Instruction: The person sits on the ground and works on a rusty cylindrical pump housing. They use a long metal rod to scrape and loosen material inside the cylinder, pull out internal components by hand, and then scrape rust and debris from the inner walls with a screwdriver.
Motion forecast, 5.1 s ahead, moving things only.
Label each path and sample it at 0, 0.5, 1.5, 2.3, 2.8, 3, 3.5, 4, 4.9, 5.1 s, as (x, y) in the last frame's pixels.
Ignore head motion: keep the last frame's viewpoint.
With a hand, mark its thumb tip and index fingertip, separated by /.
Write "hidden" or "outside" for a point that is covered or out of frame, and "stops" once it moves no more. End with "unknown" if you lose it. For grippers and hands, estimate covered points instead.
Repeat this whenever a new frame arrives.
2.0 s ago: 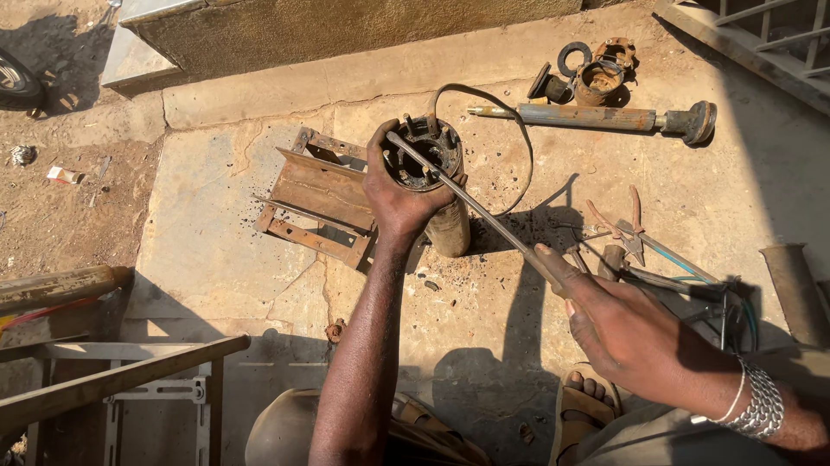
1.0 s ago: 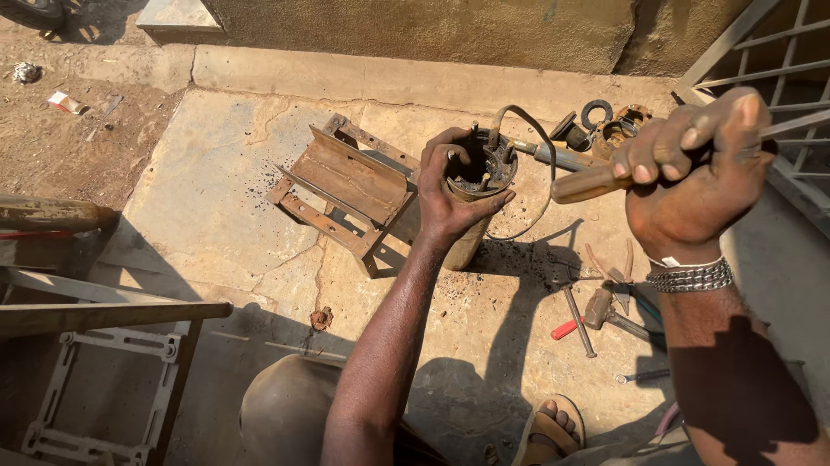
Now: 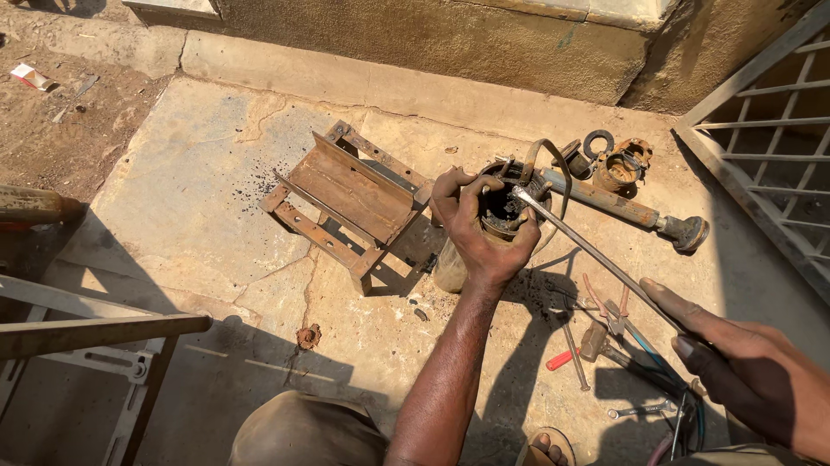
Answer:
rusty cylindrical pump housing with cable: (490, 230) (506, 220) (508, 218) (487, 232) (485, 234) (485, 235) (485, 235) (485, 232) (499, 236) (493, 235)
long flat screwdriver: (629, 281) (604, 276) (584, 277) (597, 299) (600, 302) (603, 305) (589, 319) (548, 300) (622, 326) (631, 337)
left hand: (531, 213)/(498, 186) (494, 227)/(487, 188) (458, 231)/(476, 186) (457, 174)/(457, 156) (463, 168)/(477, 162) (468, 169)/(475, 162) (475, 174)/(478, 163) (508, 248)/(481, 146) (538, 240)/(484, 167) (536, 227)/(473, 168)
right hand: (679, 340)/(656, 290) (626, 312)/(610, 278) (611, 322)/(580, 265) (599, 318)/(572, 255) (593, 315)/(570, 255) (595, 321)/(570, 258) (584, 323)/(562, 267) (549, 331)/(549, 278) (630, 355)/(600, 301) (647, 384)/(617, 313)

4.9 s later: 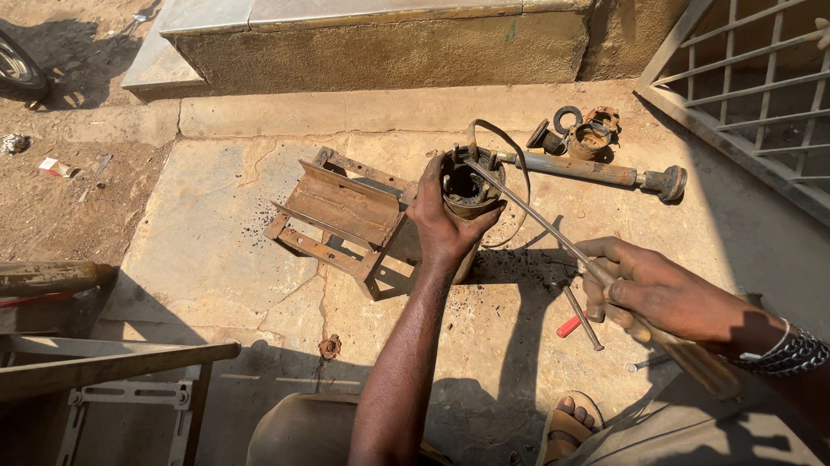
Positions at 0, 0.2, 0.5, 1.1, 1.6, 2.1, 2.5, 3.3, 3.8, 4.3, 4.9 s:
long flat screwdriver: (591, 267) (595, 271) (570, 282) (517, 274) (553, 281) (542, 296) (566, 281) (521, 250) (657, 142) (594, 50) (522, 86)
left hand: (504, 208)/(441, 154) (499, 196)/(432, 157) (505, 192)/(435, 163) (499, 197)/(427, 166) (501, 193)/(432, 168) (496, 197)/(432, 168) (504, 197)/(435, 174) (513, 197)/(431, 172) (476, 207)/(451, 177) (458, 194)/(450, 181) (457, 192)/(449, 179)
right hand: (601, 288)/(570, 250) (614, 308)/(582, 254) (571, 302)/(549, 257) (526, 320)/(519, 264) (558, 305)/(548, 269) (549, 329)/(542, 288) (561, 296)/(539, 246) (526, 290)/(530, 251) (629, 146)/(614, 177) (560, 52)/(556, 99) (490, 83)/(507, 131)

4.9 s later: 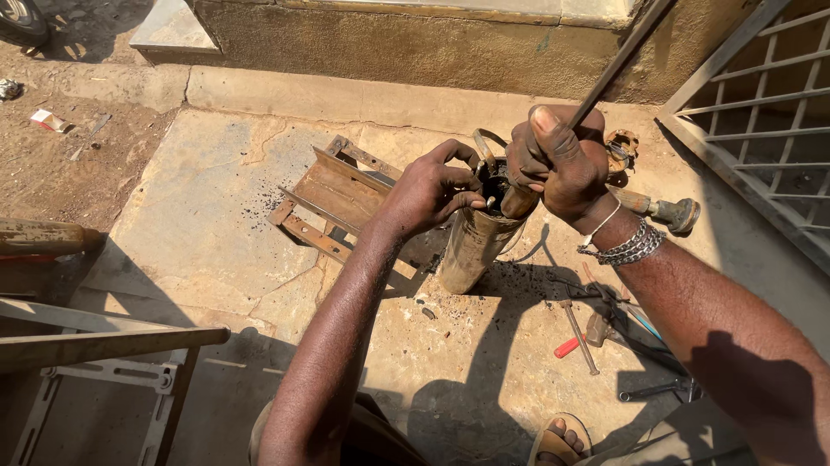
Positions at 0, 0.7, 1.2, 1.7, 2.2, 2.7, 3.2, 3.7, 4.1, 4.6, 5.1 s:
long flat screwdriver: (586, 107) (618, 209) (605, 282) (616, 286) (550, 274) (558, 303) (560, 297) (579, 308) (582, 292) (592, 268) (599, 263)
left hand: (484, 204)/(476, 190) (486, 206)/(477, 190) (471, 192)/(468, 185) (471, 199)/(469, 189) (466, 184)/(466, 173) (468, 184)/(468, 178) (483, 239)/(449, 122) (524, 223)/(465, 163) (520, 224)/(451, 146) (509, 210)/(431, 165) (514, 213)/(433, 165)
right hand: (555, 100)/(558, 152) (625, 232)/(614, 205) (597, 293)/(570, 243) (594, 285)/(567, 243) (550, 300)/(545, 255) (551, 313)/(537, 274) (551, 314)/(541, 268) (575, 318)/(561, 263) (571, 294)/(553, 247) (593, 291)/(598, 257) (644, 312)/(622, 259)

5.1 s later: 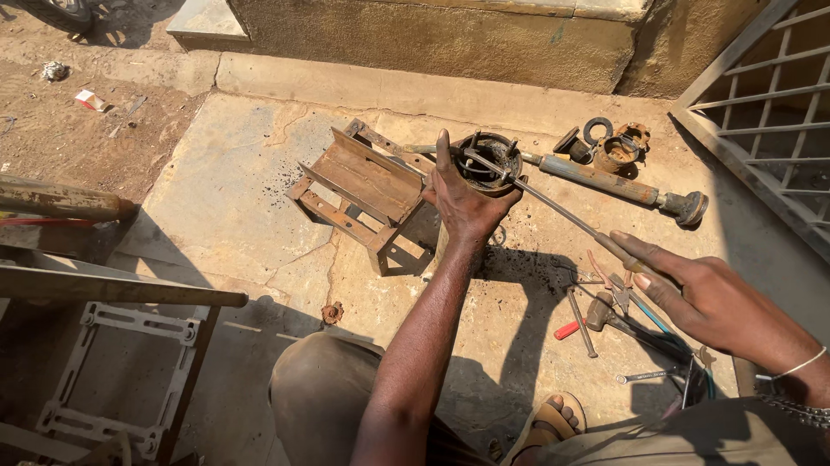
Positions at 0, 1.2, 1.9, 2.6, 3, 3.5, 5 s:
long flat screwdriver: (593, 233) (566, 252) (594, 259) (567, 251) (578, 250) (573, 234) (561, 257)
left hand: (516, 189)/(440, 138) (505, 176)/(419, 117) (518, 189)/(439, 151) (510, 176)/(458, 150) (511, 184)/(453, 133) (510, 167)/(442, 131) (512, 183)/(447, 132)
right hand: (631, 278)/(615, 230) (601, 307)/(590, 255) (637, 331)/(625, 276) (595, 293)/(585, 245) (609, 303)/(597, 257) (589, 277)/(583, 224) (587, 316)/(580, 259)

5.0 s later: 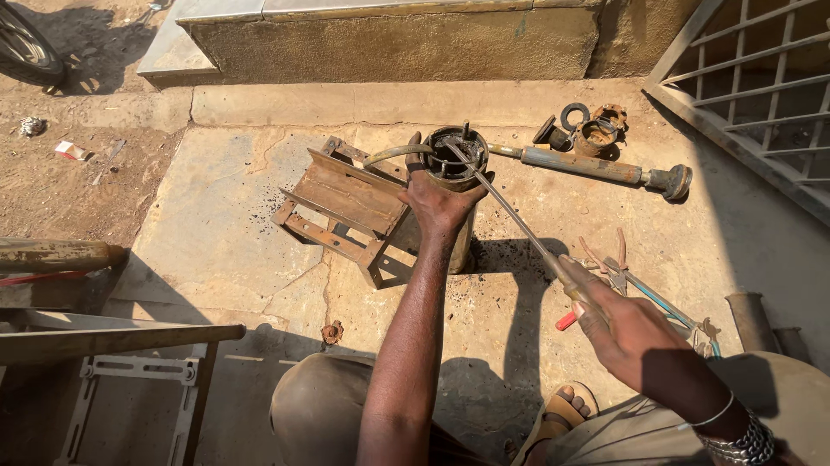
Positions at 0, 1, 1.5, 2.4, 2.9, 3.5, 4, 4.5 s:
long flat screwdriver: (542, 252) (506, 238) (520, 233) (590, 157) (646, 162) (651, 148) (590, 219) (620, 247)
left hand: (490, 182)/(419, 140) (495, 182)/(406, 143) (500, 186)/(410, 146) (468, 183)/(438, 138) (464, 186)/(440, 142) (460, 180)/(440, 151) (437, 165)/(438, 157) (434, 157)/(431, 147)
right hand: (575, 309)/(561, 252) (527, 295)/(529, 250) (558, 293)/(549, 260) (592, 221)/(591, 211) (622, 224)/(625, 218) (619, 213)/(621, 207) (614, 262)/(603, 245) (646, 284)/(642, 266)

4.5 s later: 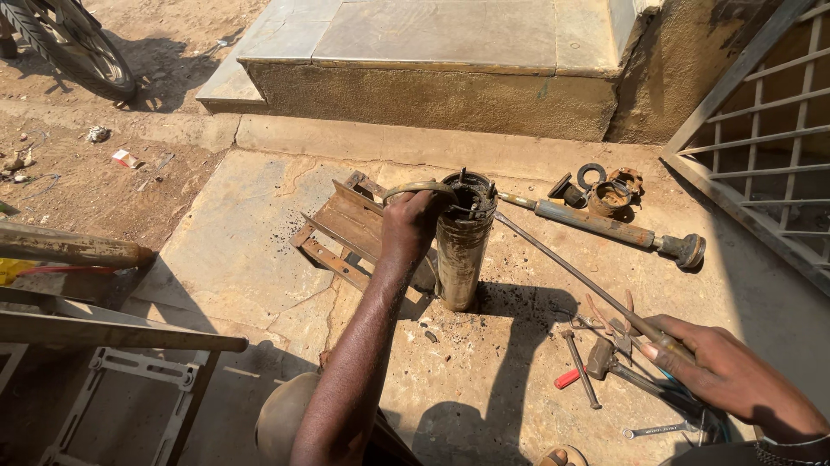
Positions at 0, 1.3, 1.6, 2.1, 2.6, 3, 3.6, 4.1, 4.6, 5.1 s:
rusty cylindrical pump housing with cable: (463, 241) (464, 240) (465, 242) (466, 243) (463, 235) (470, 225) stops
long flat screwdriver: (620, 308) (568, 270) (565, 269) (543, 282) (599, 332) (586, 294) (579, 245) (581, 242) (577, 248) (537, 244)
left hand: (444, 201)/(442, 192) (445, 216)/(445, 205) (446, 215)/(447, 204) (464, 222)/(447, 189) (495, 212)/(437, 154) (500, 201)/(440, 160) (501, 202)/(450, 157) (500, 205)/(449, 160) (499, 207)/(447, 165) (494, 200)/(435, 157)
right hand: (643, 349)/(642, 331) (597, 300)/(591, 282) (584, 298)/(592, 294) (557, 312)/(575, 326) (617, 374)/(616, 356) (601, 327)/(593, 291) (588, 265)/(576, 239) (603, 268)/(589, 238) (603, 279)/(588, 249) (569, 292)/(568, 270)

